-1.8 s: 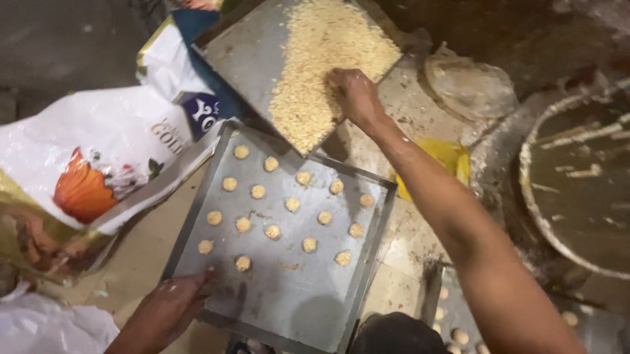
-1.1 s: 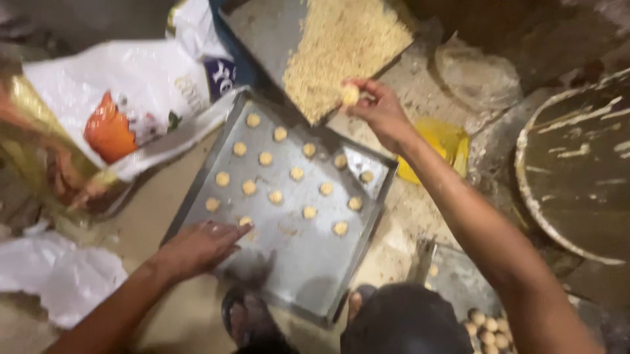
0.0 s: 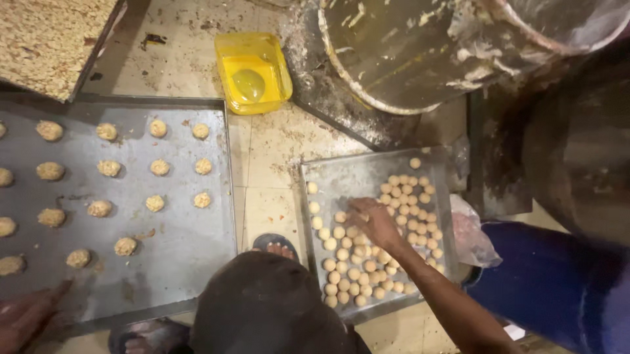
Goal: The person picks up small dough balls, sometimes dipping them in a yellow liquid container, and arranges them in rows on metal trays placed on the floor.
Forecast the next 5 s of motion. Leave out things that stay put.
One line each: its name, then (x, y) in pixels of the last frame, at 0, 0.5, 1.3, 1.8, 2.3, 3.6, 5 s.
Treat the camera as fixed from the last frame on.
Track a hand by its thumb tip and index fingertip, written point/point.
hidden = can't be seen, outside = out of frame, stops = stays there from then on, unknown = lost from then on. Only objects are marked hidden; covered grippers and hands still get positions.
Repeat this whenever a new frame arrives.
small dough ball: hidden (281, 103) (224, 16) (69, 14) (121, 150) (169, 229) (169, 229)
small dough ball: hidden hidden hidden hidden hidden (360, 190) outside
left hand: (66, 310)/(74, 275) (65, 323)/(82, 274) (71, 322)/(75, 292) (63, 324)/(67, 291) (67, 326)/(70, 297) unknown
right hand: (348, 216)/(348, 203) (284, 112)/(280, 97) (223, 21)/(221, 6) (77, 19)/(64, 4) (130, 167)/(115, 147) (354, 192)/(352, 184) outside

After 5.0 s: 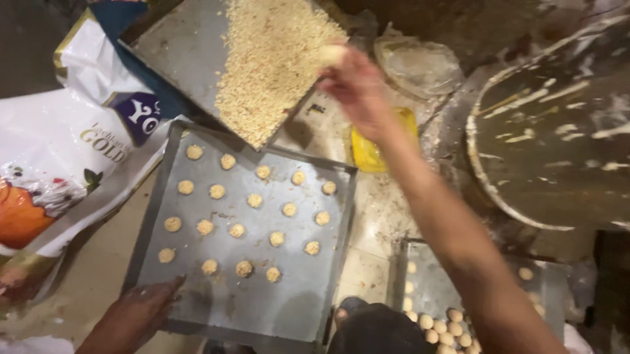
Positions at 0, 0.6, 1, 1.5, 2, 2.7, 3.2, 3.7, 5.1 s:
small dough ball: (332, 55) (329, 91) (351, 95) (377, 100) (336, 147) (282, 208) (286, 269) (292, 266) (292, 266)
left hand: (172, 307)/(181, 274) (161, 313)/(172, 279) (151, 316)/(163, 287) (168, 320)/(179, 291) (162, 316)/(169, 290) (156, 324)/(170, 294) (169, 327)/(177, 295) (147, 314)/(161, 288) (141, 315)/(146, 284)
right hand: (339, 68)/(333, 56) (332, 100)/(330, 84) (374, 131)/(373, 130) (382, 104)/(379, 91) (293, 50)/(283, 45) (281, 230)/(276, 205) (296, 290)/(279, 268) (429, 324)/(432, 307) (358, 63)/(360, 46)

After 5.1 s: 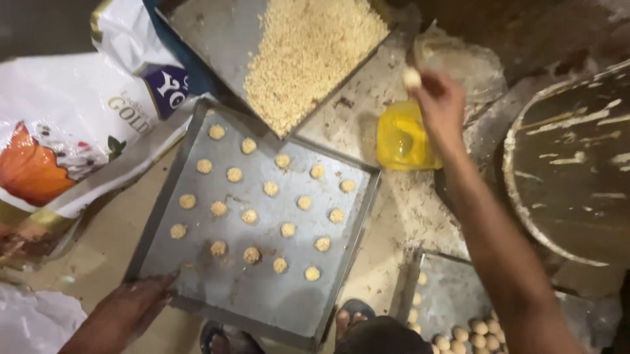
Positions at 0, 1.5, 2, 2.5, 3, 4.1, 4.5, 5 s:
small dough ball: (411, 79) (165, 276) (162, 289) (178, 277) hidden (180, 272) stops
small dough ball: hidden hidden hidden outside (453, 308) (345, 84) (326, 82) (263, 204)
left hand: (165, 303)/(174, 273) (186, 279)/(179, 251) (172, 286)/(167, 272) (188, 274)/(183, 248) (186, 287)/(190, 253) (177, 268)/(178, 244) (205, 234)/(218, 211) (265, 222)/(225, 166)
right hand: (413, 92)/(417, 75) (198, 255)/(190, 246) (306, 266)/(300, 251) outside (454, 319)/(453, 303) (347, 92)/(343, 80) (327, 85)/(327, 77) (277, 201)/(262, 191)

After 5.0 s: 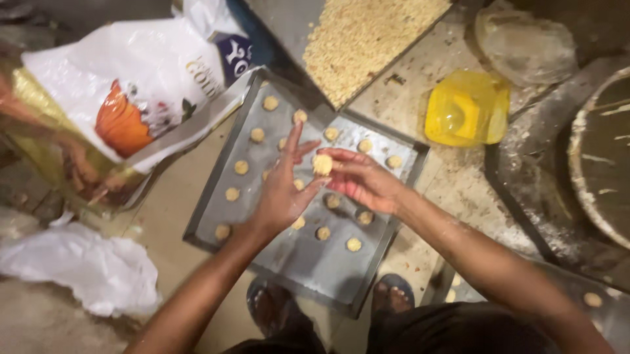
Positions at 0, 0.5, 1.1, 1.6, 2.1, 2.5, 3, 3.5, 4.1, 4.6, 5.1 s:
small dough ball: (322, 164) (240, 252) (236, 232) (263, 236) stops
small dough ball: hidden hidden (513, 319) (506, 294) (495, 182) (485, 90) (437, 68) (382, 44) (388, 45) (315, 202) (279, 248)
left hand: (326, 179)/(294, 120) (246, 259)/(219, 222) (242, 242)/(234, 212) (285, 238)/(281, 193) (292, 243)/(285, 206) (287, 238)/(280, 201) (292, 232)/(280, 195) (298, 229)/(286, 188) (295, 230)/(282, 191) (244, 239)/(227, 205) (242, 245)/(225, 203)
right hand: (335, 162)/(319, 153) (348, 218)/(342, 206) (507, 337)/(510, 328) (505, 303)/(512, 291) (452, 98)/(449, 92) (483, 93)/(485, 82) (387, 50)/(381, 42) (394, 48)/(389, 33) (401, 48)/(394, 35) (317, 218)/(307, 193) (285, 256)/(273, 245)

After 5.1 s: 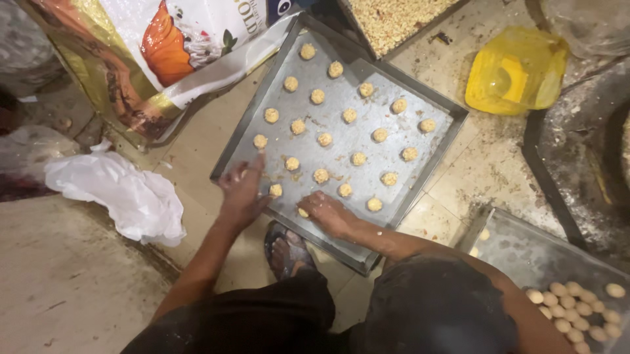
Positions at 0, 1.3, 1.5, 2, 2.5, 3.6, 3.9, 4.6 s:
small dough ball: (303, 210) (329, 213) stops
small dough ball: hidden hidden (511, 352) (524, 313) hidden outside outside outside
left hand: (270, 201)/(259, 157) (299, 167)/(329, 149) (316, 178)/(350, 169) (299, 177)/(336, 168) (288, 181)/(330, 167) (298, 188)/(321, 173) (284, 199)/(308, 182) (291, 192)/(313, 172)
right hand: (308, 217)/(298, 206) (507, 348)/(511, 336) (489, 347)/(492, 333) (498, 307)/(514, 294) (550, 85)/(548, 78) (460, 12)/outside (441, 11)/outside outside

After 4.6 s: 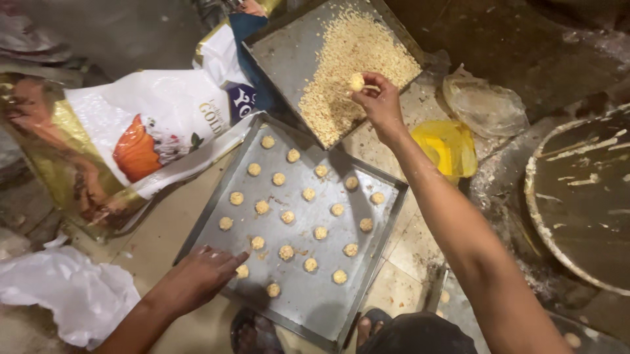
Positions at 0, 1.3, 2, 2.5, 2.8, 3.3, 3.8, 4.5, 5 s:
small dough ball: (356, 83) (280, 293) (295, 293) stops
small dough ball: hidden hidden hidden hidden hidden outside (433, 137) (404, 97) (382, 66)
left hand: (223, 276)/(245, 253) (220, 297)/(245, 275) (231, 287)/(265, 269) (246, 267)/(280, 249) (225, 267)/(246, 251) (253, 282)/(277, 262) (242, 265)/(267, 245) (238, 268)/(262, 246) (243, 257)/(265, 234)
right hand: (352, 95)/(358, 77) (289, 296)/(279, 285) (409, 167)/(404, 179) (381, 122)/(386, 100) (494, 322)/(497, 316) outside (431, 143)/(438, 133) (428, 123)/(430, 125) (383, 69)/(387, 63)

